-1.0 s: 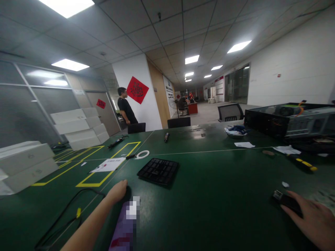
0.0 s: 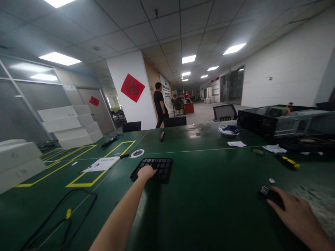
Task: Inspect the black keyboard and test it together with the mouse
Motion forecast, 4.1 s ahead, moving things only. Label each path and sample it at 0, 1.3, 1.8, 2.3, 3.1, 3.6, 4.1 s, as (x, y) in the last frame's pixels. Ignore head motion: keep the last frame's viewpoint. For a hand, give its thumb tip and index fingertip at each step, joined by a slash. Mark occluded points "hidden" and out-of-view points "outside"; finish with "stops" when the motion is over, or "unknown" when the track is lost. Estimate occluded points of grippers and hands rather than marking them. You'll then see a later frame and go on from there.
small black keyboard: (154, 169) (220, 206) (222, 206) (221, 206) (220, 204) (219, 207) (216, 204)
left hand: (156, 171)/(152, 172) (192, 194)/(192, 190) (196, 197)/(198, 193) (197, 204)/(204, 206) (198, 202)/(204, 199) (192, 193)/(194, 191) (202, 201)/(198, 192)

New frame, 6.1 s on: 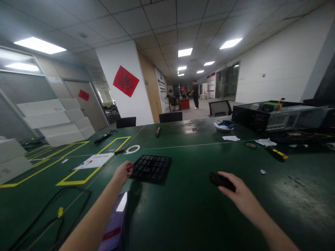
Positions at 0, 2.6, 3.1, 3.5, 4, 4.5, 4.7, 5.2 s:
small black keyboard: (151, 167) (205, 201) stops
left hand: (131, 163)/(131, 166) (190, 191)/(188, 198) (189, 193)/(188, 201) (189, 192)/(189, 199) (188, 195)/(190, 194) (187, 194)/(190, 196) (188, 193)/(190, 194) (186, 190)/(186, 188)

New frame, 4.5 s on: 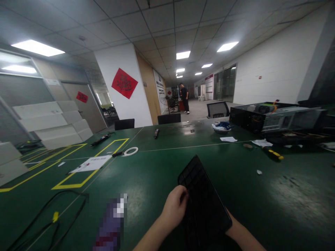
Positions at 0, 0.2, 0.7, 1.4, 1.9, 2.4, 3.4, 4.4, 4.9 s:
small black keyboard: (204, 203) (204, 202) (203, 204) (173, 168) (145, 165) (144, 166) (145, 165) (205, 192) (207, 194)
black mouse: hidden hidden hidden (201, 194) (246, 178) (268, 191) (267, 190) hidden hidden
left hand: (185, 196)/(188, 198) (186, 195)/(188, 196) (183, 191)/(183, 190) (168, 172)/(163, 171) (142, 164)/(139, 167) (114, 186)/(117, 186) (143, 169)/(140, 170) (198, 194)/(195, 184) (184, 183)/(183, 180)
right hand: (206, 186)/(200, 186) (206, 186)/(201, 187) (203, 188)/(199, 187) (203, 202)/(200, 186) (240, 185)/(235, 171) (268, 193)/(272, 182) (265, 194)/(268, 185) (211, 190)/(206, 188) (209, 186)/(203, 186)

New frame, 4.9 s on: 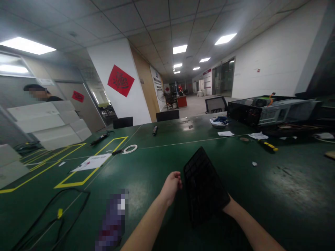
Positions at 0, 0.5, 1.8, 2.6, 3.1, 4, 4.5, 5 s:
small black keyboard: (205, 187) (205, 185) (206, 186) (206, 186) (203, 183) (146, 164) stops
black mouse: hidden hidden hidden hidden hidden (205, 182) (256, 190) (257, 192)
left hand: (182, 177)/(182, 174) (191, 180)/(192, 181) (191, 182)/(194, 182) (185, 177)/(185, 177) (190, 184)/(187, 175) (119, 172)/(122, 167) (117, 183)/(121, 172) (116, 179)/(116, 182)

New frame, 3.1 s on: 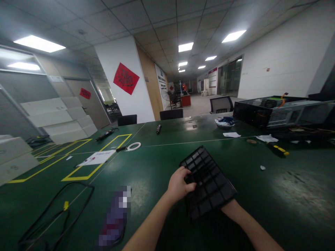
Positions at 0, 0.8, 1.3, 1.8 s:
small black keyboard: (206, 183) (149, 162) stops
black mouse: hidden (209, 182) (262, 194) (263, 196)
left hand: (193, 184)/(191, 175) (123, 168)/(126, 163) (121, 179)/(125, 168) (119, 175)/(119, 178)
right hand: (207, 186)/(203, 180) (212, 188)/(207, 173) (261, 197)/(259, 184) (260, 199)/(264, 182)

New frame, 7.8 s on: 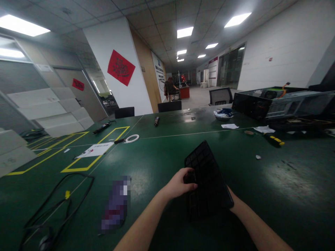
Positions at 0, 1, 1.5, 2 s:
small black keyboard: (207, 182) (149, 148) stops
black mouse: hidden (199, 181) (202, 178) (266, 175)
left hand: (195, 187)/(194, 170) (146, 148)/(146, 149) (167, 181)/(169, 170) (155, 173)/(157, 167)
right hand: (208, 173)/(205, 177) (201, 187)/(196, 174) (204, 182)/(200, 169) (265, 175)/(265, 168)

